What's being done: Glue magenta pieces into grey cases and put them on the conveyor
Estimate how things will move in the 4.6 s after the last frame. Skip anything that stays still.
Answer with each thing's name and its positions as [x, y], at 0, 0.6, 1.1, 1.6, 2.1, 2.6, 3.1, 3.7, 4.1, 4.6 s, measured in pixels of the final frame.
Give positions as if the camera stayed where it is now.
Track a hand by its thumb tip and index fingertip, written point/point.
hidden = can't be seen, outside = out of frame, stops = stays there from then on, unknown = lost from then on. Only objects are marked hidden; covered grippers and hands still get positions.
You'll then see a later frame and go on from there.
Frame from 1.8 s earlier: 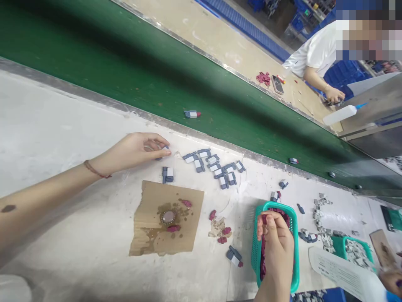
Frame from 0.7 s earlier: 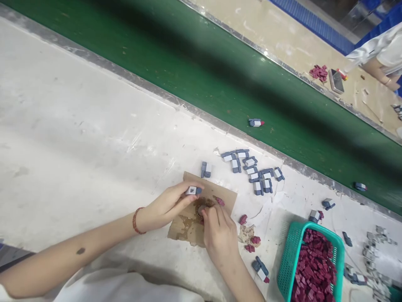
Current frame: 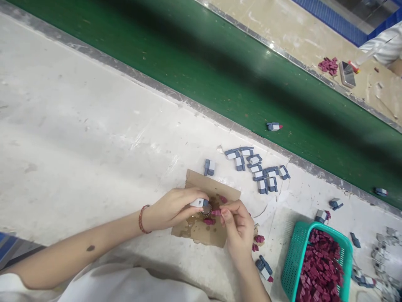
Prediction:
grey and white case: [200, 204] [199, 211] [198, 215] [201, 217] [220, 96] [346, 161] stops
grey and white case: [209, 168] [209, 168] [209, 168] [209, 168] [209, 168] [210, 172] [195, 174] [196, 179] [193, 191] [202, 196]
magenta plastic piece: [216, 213] [208, 212] [207, 215] [210, 219] [230, 94] [343, 156] stops
magenta plastic piece: hidden hidden hidden hidden hidden [341, 247] [306, 237] [263, 223] [226, 211] [235, 210]
left hand: [202, 205]/[208, 202] [204, 216]/[206, 212] [208, 219]/[196, 226] [216, 227]/[204, 234] [230, 101]/[227, 93] [211, 174]/[220, 174] [211, 185]/[202, 175] [202, 183]/[209, 171] [205, 199]/[207, 191] [205, 200]/[217, 190]
right hand: [224, 206]/[220, 214] [216, 207]/[211, 213] [213, 215]/[206, 222] [222, 224]/[212, 230] [316, 245]/[312, 240] [327, 245]/[315, 235] [208, 215]/[205, 219] [208, 211]/[205, 221] [218, 209]/[214, 210] [225, 213]/[224, 209]

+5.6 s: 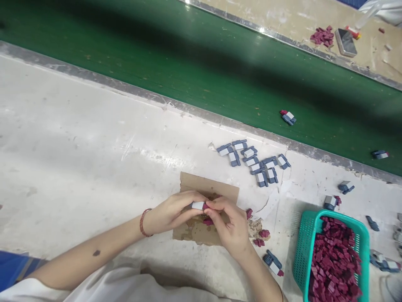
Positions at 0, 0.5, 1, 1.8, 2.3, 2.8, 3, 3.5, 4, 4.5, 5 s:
grey and white case: [197, 206] [201, 205] [210, 170] [377, 154] stops
grey and white case: [225, 149] [225, 149] [225, 149] [225, 155] [213, 174] [194, 190] [193, 191] [192, 189] [194, 213] [193, 217] [197, 218]
magenta plastic piece: [206, 206] [211, 207] [229, 176] [385, 156] stops
magenta plastic piece: hidden hidden hidden [353, 243] [238, 248] [193, 221] [194, 220] [198, 218] [202, 215] [189, 220] [198, 224]
left hand: [203, 208]/[208, 208] [202, 207]/[205, 201] [197, 158]/[195, 150] [232, 163]/[233, 152] [219, 168]/[221, 169] [194, 195]/[192, 182] [196, 196]/[197, 182] [196, 192]/[199, 191] [197, 212]/[184, 221] [195, 217]/[187, 226] [200, 220]/[192, 225]
right hand: [208, 207]/[204, 211] [211, 206]/[207, 210] [336, 238]/[327, 233] [347, 244]/[334, 228] [236, 223]/[234, 222] [210, 218]/[203, 218] [207, 220]/[198, 220] [210, 216]/[199, 219] [218, 217]/[214, 216] [209, 219]/[199, 226] [209, 218]/[205, 224]

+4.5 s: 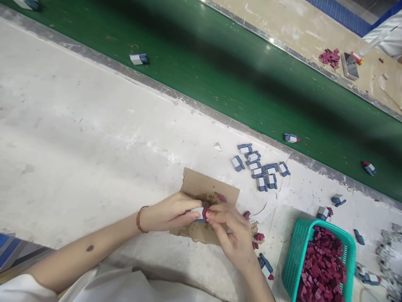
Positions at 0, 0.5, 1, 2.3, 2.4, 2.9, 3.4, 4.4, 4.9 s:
grey and white case: [197, 213] [201, 215] [217, 139] [383, 156] stops
grey and white case: [139, 60] [139, 60] [139, 60] [190, 103] [194, 129] [194, 175] [202, 188] [206, 202] [211, 211]
magenta plastic piece: [205, 214] [213, 218] [231, 140] [276, 89] stops
magenta plastic piece: hidden hidden hidden [260, 226] [237, 222] hidden hidden [217, 205] [224, 215]
left hand: [200, 213]/[189, 221] [204, 217]/[193, 222] [213, 140]/[214, 132] [188, 96]/[192, 95] [194, 122]/[199, 125] [198, 173]/[191, 167] [203, 194]/[206, 178] [206, 206]/[210, 201] [206, 211]/[209, 205]
right hand: [212, 217]/[203, 223] [211, 216]/[208, 221] [314, 241]/[304, 231] [253, 221]/[250, 219] [232, 217]/[228, 215] [212, 215]/[200, 217] [214, 214]/[200, 217] [217, 209]/[213, 211] [216, 211]/[214, 212]

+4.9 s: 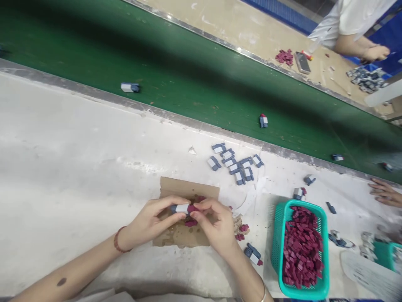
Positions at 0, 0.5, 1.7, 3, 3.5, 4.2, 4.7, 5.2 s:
grey and white case: [180, 209] [195, 178] [299, 130] stops
grey and white case: [131, 88] [131, 88] [163, 141] [161, 191] [169, 204] [172, 211] [200, 209] [199, 108]
magenta plastic piece: [192, 210] [202, 176] [302, 127] stops
magenta plastic piece: hidden hidden [251, 220] hidden [184, 204] [183, 210] [213, 210] [210, 108]
left hand: [184, 212]/[188, 206] [191, 177]/[195, 173] [175, 142]/[179, 144] [176, 193]/[183, 191] [177, 207]/[192, 195] [178, 211]/[191, 207] [191, 209]/[206, 194] [203, 115]/[203, 107]
right hand: [191, 209]/[191, 211] [297, 216]/[286, 216] [256, 212]/[254, 216] [186, 209]/[183, 222] [194, 199]/[195, 208] [191, 205]/[190, 221] [243, 215]/[232, 227] [289, 228]/[284, 229]

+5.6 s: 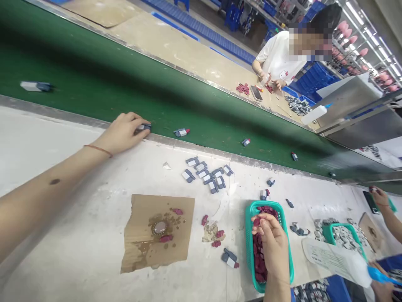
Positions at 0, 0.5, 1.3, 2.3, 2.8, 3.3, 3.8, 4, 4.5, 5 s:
grey and white case: [144, 128] [137, 164] [122, 193] [139, 207] [143, 214] [147, 214] [189, 174] [187, 134] [194, 129] [194, 129]
grey and white case: [36, 86] [36, 86] [36, 86] [36, 86] [36, 86] [36, 86] [36, 86] [97, 104] [172, 127] [155, 169]
magenta plastic piece: [257, 221] [207, 208] hidden [155, 209] [149, 209] [155, 212] [196, 175] [195, 134] [200, 127] [200, 127]
left hand: [149, 129]/[150, 126] [152, 156]/[154, 164] [146, 198]/[152, 198] [149, 209]/[155, 221] [154, 216]/[159, 226] [158, 216]/[146, 232] [188, 174]/[189, 177] [189, 135]/[189, 132] [174, 128]/[175, 124] [165, 168]/[163, 165]
right hand: [260, 218]/[256, 218] [215, 202]/[210, 205] [152, 221]/[155, 237] [171, 207]/[167, 214] [163, 209]/[160, 217] [166, 211]/[164, 227] [218, 202]/[208, 206] [261, 215]/[255, 212] [261, 221]/[258, 223] [226, 215]/[220, 213]

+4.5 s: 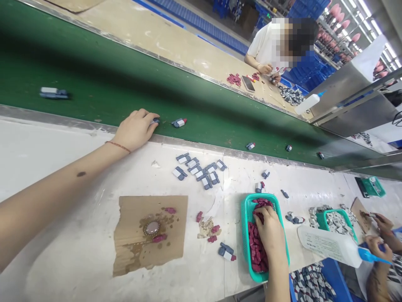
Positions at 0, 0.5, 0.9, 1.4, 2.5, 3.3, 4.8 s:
grey and white case: [155, 121] [140, 168] [127, 198] [129, 203] [134, 213] [137, 161] [157, 116]
grey and white case: [54, 93] [54, 93] [54, 93] [54, 93] [54, 93] [54, 93] [99, 168]
magenta plastic piece: hidden [211, 209] [139, 221] hidden [138, 210] [148, 157] [167, 118]
left hand: [159, 122]/[161, 119] [148, 166]/[149, 163] [135, 197]/[139, 191] [133, 210]/[141, 196] [142, 208]/[142, 229] [145, 162]/[154, 159] [141, 173]/[143, 165]
right hand: [257, 212]/[254, 214] [218, 210]/[213, 208] [151, 224]/[145, 230] [157, 222]/[148, 231] [154, 213]/[150, 216] [200, 206]/[194, 203] [148, 217]/[153, 230]

